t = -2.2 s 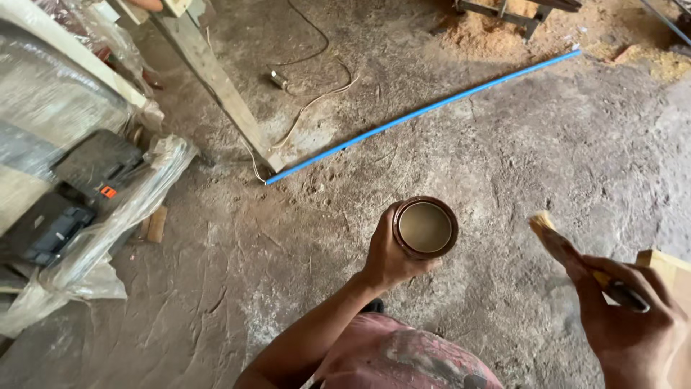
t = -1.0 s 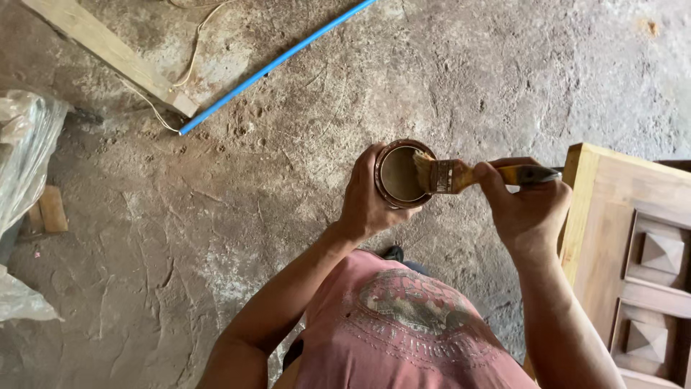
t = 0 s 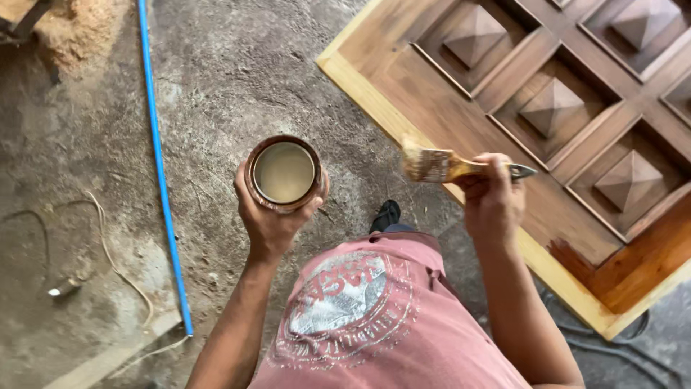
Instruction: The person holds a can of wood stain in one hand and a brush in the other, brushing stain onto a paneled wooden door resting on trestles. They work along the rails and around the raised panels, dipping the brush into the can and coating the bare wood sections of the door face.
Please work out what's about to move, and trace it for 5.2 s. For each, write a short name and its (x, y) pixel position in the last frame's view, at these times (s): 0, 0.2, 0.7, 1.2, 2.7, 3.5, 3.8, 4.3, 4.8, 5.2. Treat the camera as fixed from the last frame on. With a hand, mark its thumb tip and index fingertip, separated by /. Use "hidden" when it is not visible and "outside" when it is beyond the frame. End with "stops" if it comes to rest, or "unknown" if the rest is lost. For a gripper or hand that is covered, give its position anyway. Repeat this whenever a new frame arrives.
open can of wood stain: (284, 174) (316, 125) (327, 27) (361, 8) (364, 9) (356, 11) (363, 11) (398, 30) (444, 74) (470, 95)
yellow-handled paintbrush: (462, 168) (531, 188) (516, 189) (524, 164) (475, 123) (449, 131) (478, 149) (579, 196) (645, 259) (552, 200)
left hand: (319, 198)/(254, 158) (347, 159)/(290, 102) (345, 64)/outside (365, 48)/outside (362, 50)/outside (358, 52)/outside (365, 55)/outside (403, 75)/outside (443, 121)/(438, 35) (466, 139)/(466, 59)
right hand: (497, 162)/(487, 164) (556, 187)/(553, 187) (522, 181)/(528, 189) (531, 157)/(529, 160) (473, 106)/(468, 110) (445, 132)/(448, 132) (472, 150)/(477, 151) (579, 186)/(566, 191) (657, 254)/(650, 253) (553, 208)/(551, 205)

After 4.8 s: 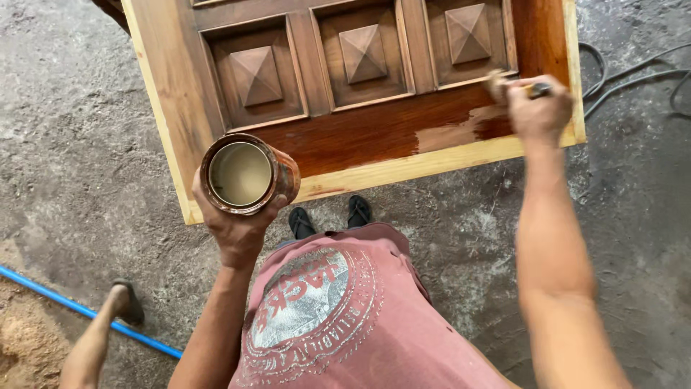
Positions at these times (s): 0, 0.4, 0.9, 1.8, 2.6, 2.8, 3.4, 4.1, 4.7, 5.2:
open can of wood stain: (247, 175) (278, 167) (285, 163) (271, 165) (250, 184) (254, 187) (252, 184) (204, 220) (57, 268) outside
yellow-handled paintbrush: (517, 88) (420, 124) (399, 159) (423, 140) outside (439, 20) (437, 87) (492, 100) (217, 161) (255, 193)
left hand: (285, 199)/(212, 160) (312, 191)/(247, 152) (317, 186)/(253, 144) (308, 186)/(240, 149) (294, 199)/(217, 174) (297, 202)/(220, 176) (293, 200)/(218, 170) (249, 230)/(170, 216) (104, 282)/(25, 260) (13, 261)/outside
right hand: (520, 77)/(516, 80) (427, 129)/(424, 128) (405, 166)/(402, 162) (428, 137)/(427, 132) outside/(438, 6) unknown

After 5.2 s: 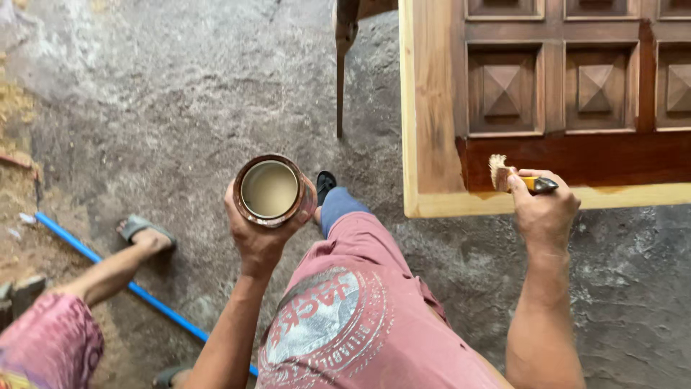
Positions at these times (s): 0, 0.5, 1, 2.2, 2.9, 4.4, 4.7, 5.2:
open can of wood stain: (271, 190) (197, 75) outside outside outside outside outside outside
yellow-handled paintbrush: (520, 180) (467, 74) (435, 44) outside outside outside outside outside
left hand: (307, 210)/(245, 173) (232, 104)/(168, 49) outside outside outside outside outside outside
right hand: (514, 176)/(524, 172) (458, 77)/(467, 73) (431, 39)/(444, 41) outside outside outside outside outside

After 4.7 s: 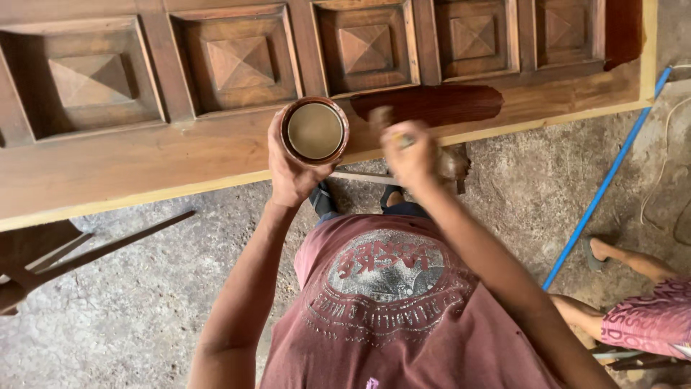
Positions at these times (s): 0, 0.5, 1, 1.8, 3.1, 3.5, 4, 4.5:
open can of wood stain: (315, 131) (314, 133) (314, 134) (315, 128) (447, 106) (493, 112) (449, 85) (429, 91)
yellow-handled paintbrush: (392, 130) (403, 156) (403, 139) hidden (561, 152) (579, 167) (455, 106) (452, 75)
left hand: (339, 156)/(284, 110) (338, 153)/(282, 113) (341, 158)/(282, 112) (343, 152)/(287, 109) (451, 139)/(439, 77) (493, 118)/(473, 78) (475, 115)/(431, 58) (456, 118)/(401, 70)
right hand: (398, 132)/(403, 133) (414, 160)/(417, 157) (419, 140)/(424, 134) unknown

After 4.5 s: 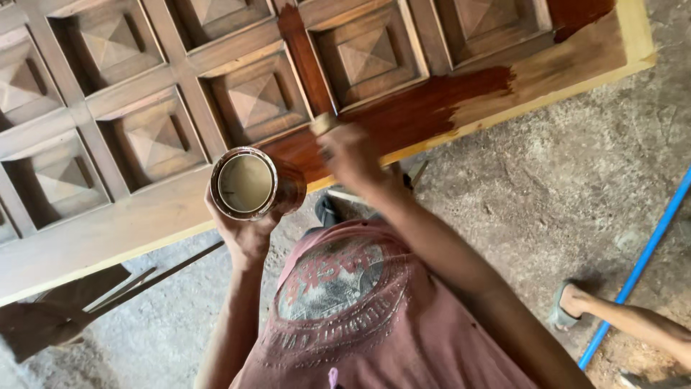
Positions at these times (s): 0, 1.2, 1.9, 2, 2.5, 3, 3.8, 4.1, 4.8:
open can of wood stain: (252, 184) (328, 148) (353, 146) (354, 145) (362, 141) (375, 142) (378, 146) (372, 146) (377, 150)
yellow-handled paintbrush: (327, 135) (405, 161) (560, 55) (539, 52) (572, 36) (530, 52) (629, 47) (635, 70) (538, 126)
left hand: (287, 203)/(220, 171) (361, 173)/(299, 131) (390, 167)/(325, 124) (390, 168)/(326, 124) (400, 159)/(335, 120) (410, 164)/(347, 121) (413, 160)/(353, 123) (407, 165)/(344, 127) (409, 175)/(352, 131)
right hand: (353, 130)/(347, 124) (411, 174)/(413, 169) (543, 56)/(542, 66) (523, 60)/(525, 67) (569, 30)/(556, 47) (516, 59)/(507, 74) (625, 46)/(618, 49) (629, 69)/(624, 68) (553, 122)/(557, 119)

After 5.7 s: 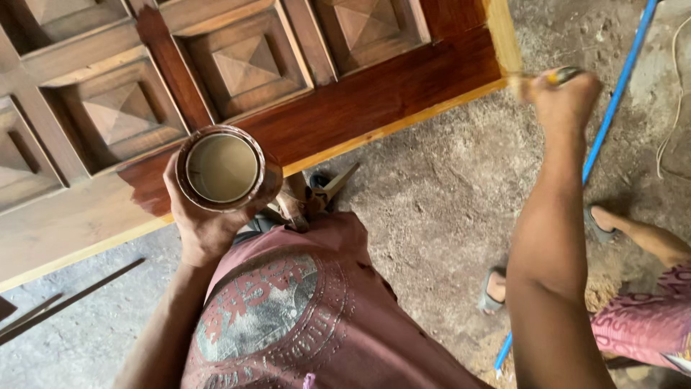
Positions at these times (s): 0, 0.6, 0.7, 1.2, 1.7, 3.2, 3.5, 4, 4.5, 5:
open can of wood stain: (225, 169) (195, 166) (191, 169) (183, 156) (145, 124) (18, 83) stops
yellow-handled paintbrush: (544, 80) (361, 161) (436, 137) (268, 126) (45, 144) (219, 29) (239, 65) (216, 8) (169, 3) outside
left hand: (268, 194)/(191, 150) (238, 190)/(154, 154) (234, 190)/(147, 156) (198, 186)/(116, 143) (149, 166)/(45, 115) (87, 144)/(30, 141) (90, 134)/(38, 135) (95, 133)/(47, 134) stops
right hand: (534, 74)/(535, 68) (360, 162)/(362, 157) (424, 138)/(428, 141) (266, 129)/(267, 119) (43, 146)/(27, 133) (221, 41)/(216, 30) (241, 69)/(236, 62) (215, 17)/(212, 7) outside outside

